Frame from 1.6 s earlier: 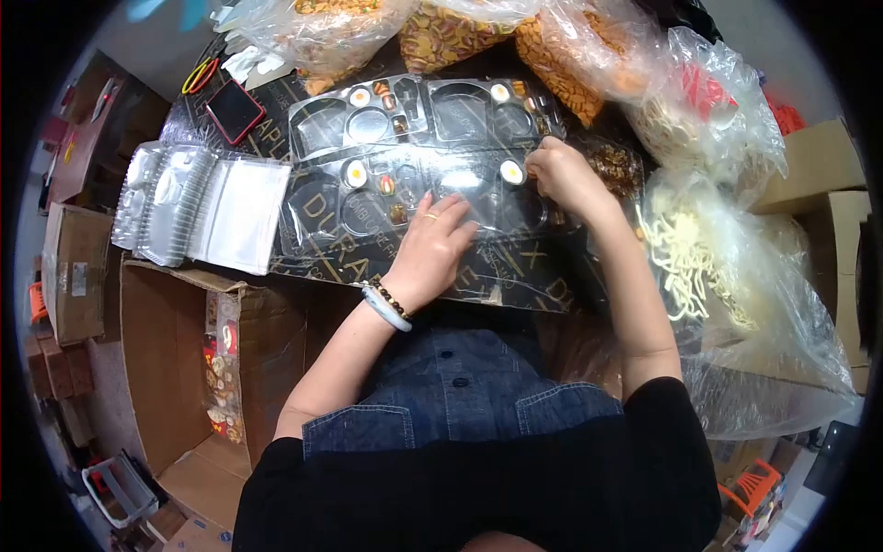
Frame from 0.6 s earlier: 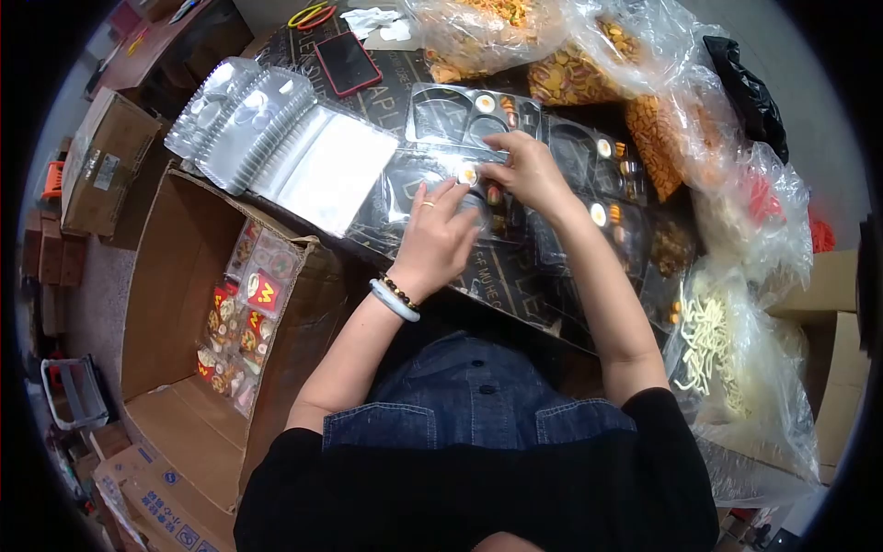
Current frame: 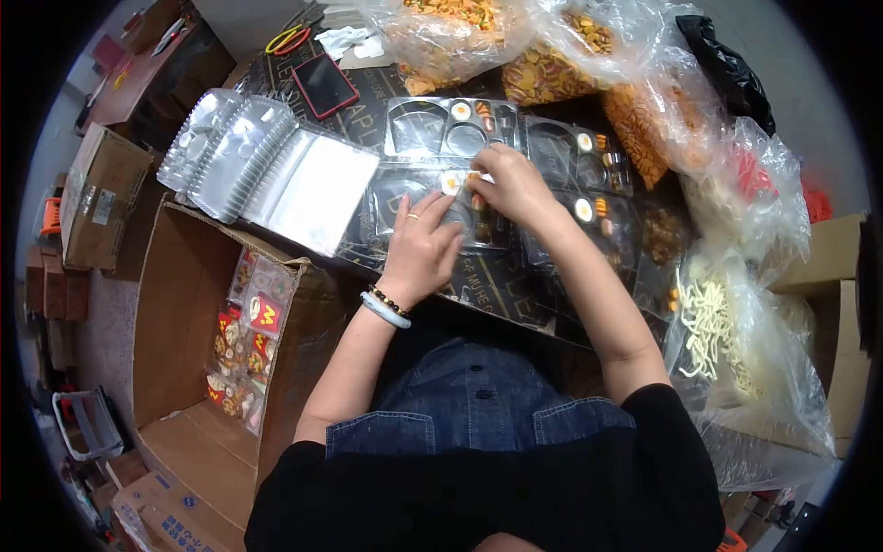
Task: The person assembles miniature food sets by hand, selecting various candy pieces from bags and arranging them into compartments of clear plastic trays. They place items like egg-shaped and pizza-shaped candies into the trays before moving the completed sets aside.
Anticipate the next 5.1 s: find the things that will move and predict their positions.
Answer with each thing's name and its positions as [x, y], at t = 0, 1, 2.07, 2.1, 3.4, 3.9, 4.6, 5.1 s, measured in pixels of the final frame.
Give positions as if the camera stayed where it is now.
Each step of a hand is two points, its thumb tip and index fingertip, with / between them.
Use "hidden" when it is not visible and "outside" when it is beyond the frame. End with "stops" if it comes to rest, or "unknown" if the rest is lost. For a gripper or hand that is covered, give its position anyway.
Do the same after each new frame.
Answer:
pink ice-cream cone candy: hidden hidden hidden hidden [637, 245] [507, 100] [506, 123] [506, 123]
pink ice-cream cone candy: hidden hidden hidden hidden [650, 256] [662, 190] [619, 161] [619, 161]
pink ice-cream cone candy: hidden hidden hidden hidden [666, 249] [648, 194] [628, 212] [621, 229]
cream ice-cream cone candy: hidden hidden hidden hidden hidden [674, 219] [612, 200] [554, 186]
left hand: [457, 239]/[458, 226] [510, 160]/[521, 115] [535, 300]/[534, 264] [534, 300]/[534, 264] [644, 263]/[643, 226] [520, 105]/[501, 98] [577, 277]/[581, 256] [490, 257]/[494, 233]
right hand: [475, 180]/[479, 173] [710, 272]/[715, 266] [735, 192]/[735, 195] [735, 191]/[735, 194] [676, 265]/[662, 235] [659, 195]/[669, 183] [630, 222]/[644, 202] [551, 197]/[558, 168]

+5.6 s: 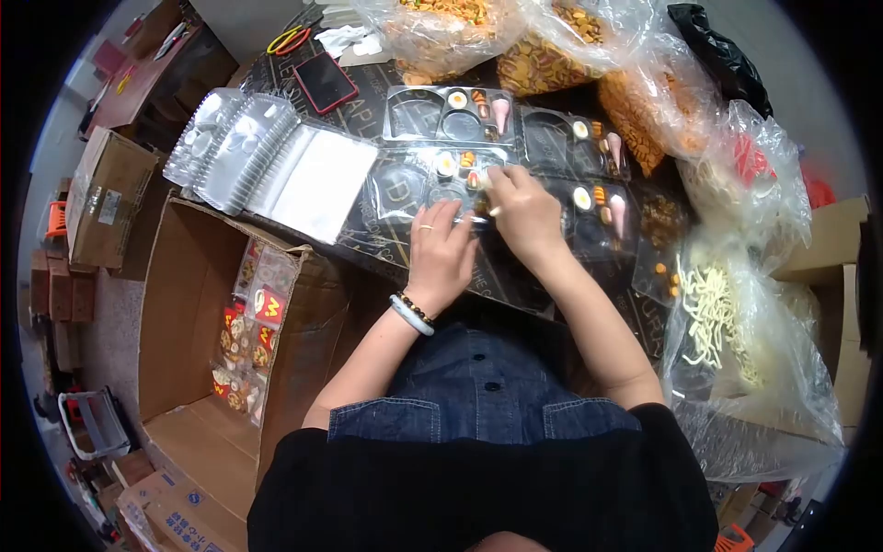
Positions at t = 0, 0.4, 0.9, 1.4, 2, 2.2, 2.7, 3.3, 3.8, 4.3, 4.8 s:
cream ice-cream cone candy: [495, 211] [578, 242] [653, 276] [657, 255] stops
handful of pizza-slice candies: hidden hidden hidden hidden outside outside [551, 160] [578, 206] [570, 204] [576, 208] [589, 224]
left hand: [472, 243]/[471, 213] [471, 243]/[471, 215] [479, 162]/[481, 138] [447, 15]/[441, 9] [434, 7]/[429, 0] outside [553, 148]/[569, 142] [583, 193]/[592, 195] [582, 200]/[584, 200] [582, 211]/[591, 210] [590, 223]/[582, 216]
right hand: [499, 192]/[497, 178] [505, 208]/[503, 201] [667, 280]/[660, 251] [662, 277]/[666, 259] [670, 261]/[672, 246] [673, 264]/[675, 251] [586, 259]/[590, 241] [609, 228]/[610, 220] [592, 238]/[592, 229] [595, 213]/[596, 204] [606, 244]/[607, 242]

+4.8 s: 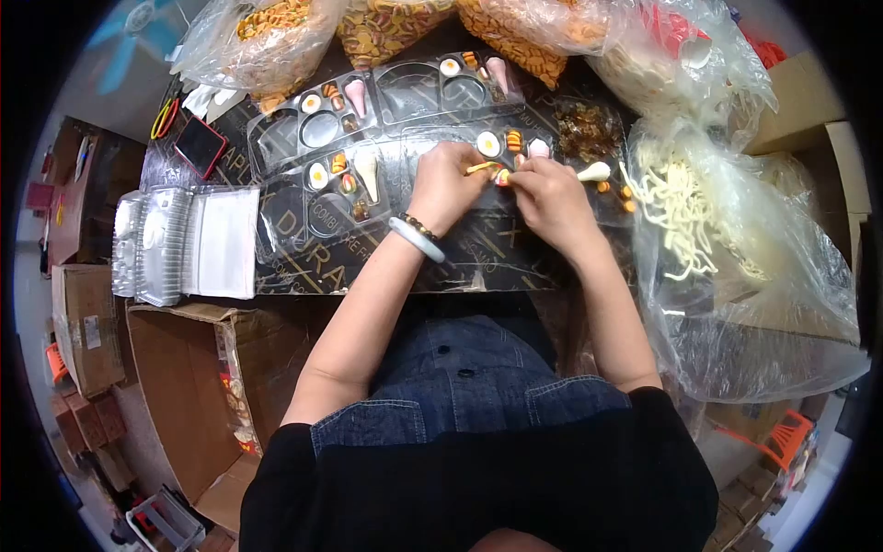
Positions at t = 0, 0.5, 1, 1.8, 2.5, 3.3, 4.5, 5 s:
handful of pizza-slice candies: [488, 171] [494, 172] [494, 172] [455, 172] [483, 168] [464, 168] [482, 165] [467, 162]
left hand: [489, 169]/[479, 164] [489, 174]/[488, 165] [483, 172]/[482, 165] [465, 167]/[462, 163] [478, 169]/[463, 170] [484, 179]/[475, 160] [481, 172]/[479, 163] [475, 173]/[467, 163]
right hand: [515, 186]/[515, 183] [510, 180]/[511, 176] [508, 178]/[519, 178] [492, 188]/[482, 183] [504, 178]/[503, 173] [479, 176]/[477, 162] [514, 182]/[514, 178] [493, 182]/[486, 169]

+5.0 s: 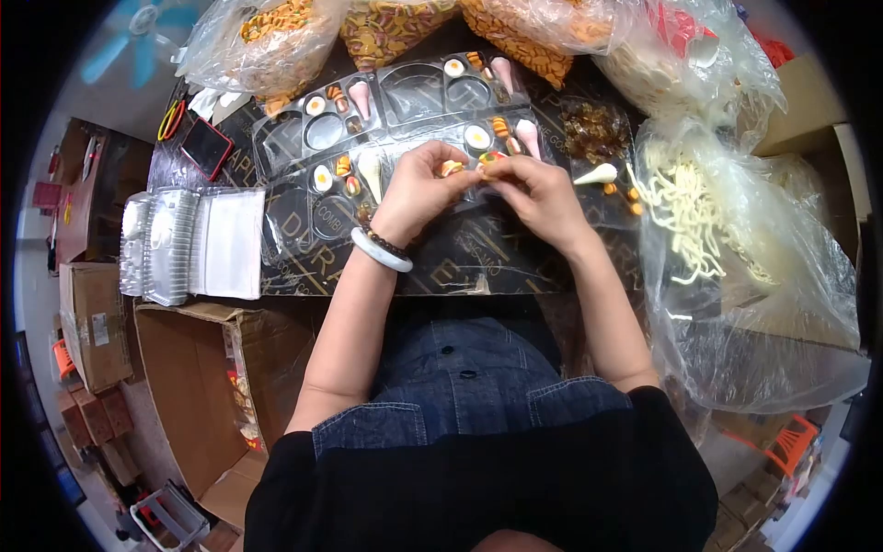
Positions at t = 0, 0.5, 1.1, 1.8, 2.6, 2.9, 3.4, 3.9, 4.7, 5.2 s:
handful of pizza-slice candies: [470, 164] [482, 163] [492, 167] [497, 168] [499, 174] [497, 177] [500, 181] stops
left hand: [478, 175]/[471, 165] [480, 166]/[478, 155] [484, 170]/[477, 170] [483, 177]/[478, 172] [487, 179]/[485, 161] [489, 185]/[484, 167] [488, 189]/[487, 170] [479, 157]/[476, 156] [431, 61]/[456, 69] [453, 79]/[450, 77]
right hand: [496, 184]/[490, 172] [498, 189]/[489, 180] [513, 181]/[507, 170] [510, 186]/[516, 188] [515, 195]/[516, 174] [510, 187]/[512, 173] [487, 114]/[479, 103] [504, 117]/[499, 113] [450, 107]/[452, 84] [478, 87]/[481, 85]

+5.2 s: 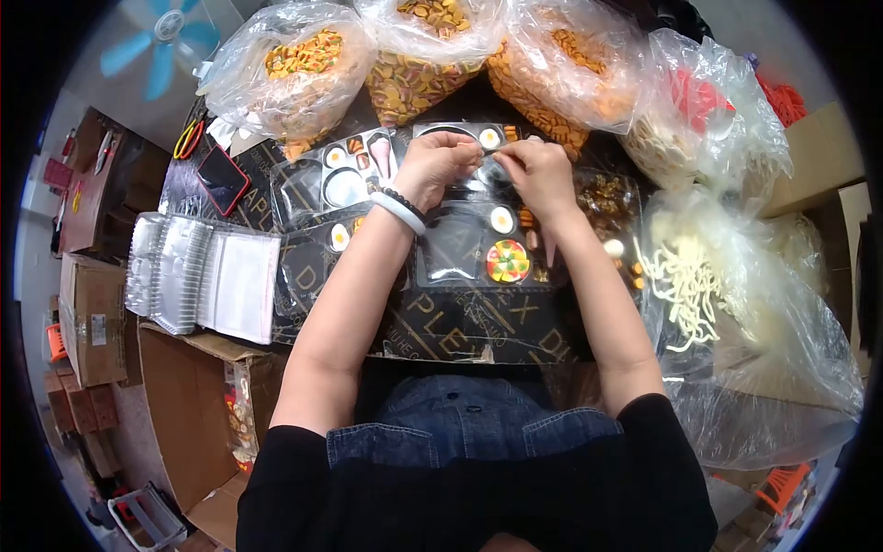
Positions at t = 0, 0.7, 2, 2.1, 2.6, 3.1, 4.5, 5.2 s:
left hand: [476, 149]/[471, 143] [476, 148]/[479, 147] [494, 158]/[484, 149] [492, 158]/[483, 147] [487, 166]/[468, 117] [469, 167]/[468, 158] [304, 61]/[300, 63] [287, 55]/[284, 50]
right hand: [499, 159]/[502, 156] [514, 144]/[513, 137] [506, 164]/[511, 164] [506, 163]/[512, 161] [487, 160]/[488, 153] [505, 169]/[500, 161] [507, 174]/[507, 163] [498, 187]/[497, 177]

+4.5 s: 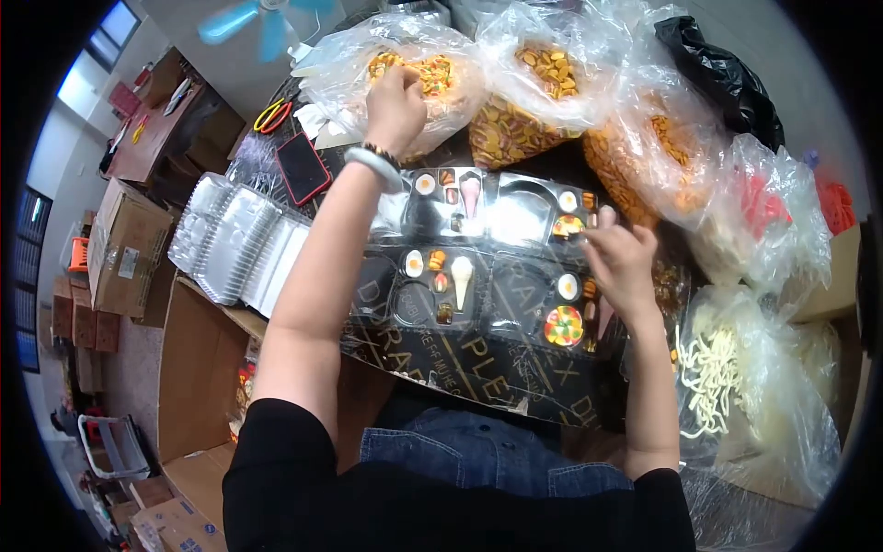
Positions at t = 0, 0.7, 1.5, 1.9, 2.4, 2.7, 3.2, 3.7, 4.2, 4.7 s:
handful of pizza-slice candies: hidden [399, 66] [527, 224] [528, 237] [543, 220] [554, 224] [564, 227] stops
left hand: [419, 82]/[414, 81] [396, 66]/[393, 60] [529, 194]/[545, 197] [531, 202]/[540, 212] [551, 220]/[552, 211] [557, 223]/[560, 212] [576, 234]/[577, 223] [575, 245]/[578, 210] [563, 238]/[546, 231] [555, 232]/[544, 219]
right hand: [587, 247]/[589, 237] [576, 257]/[578, 248] [545, 261]/[547, 226] [582, 257]/[581, 249] [576, 247]/[571, 243] [573, 236]/[570, 228] [579, 236]/[579, 230] [571, 237]/[570, 232] [586, 239]/[585, 234] [572, 250]/[575, 247]

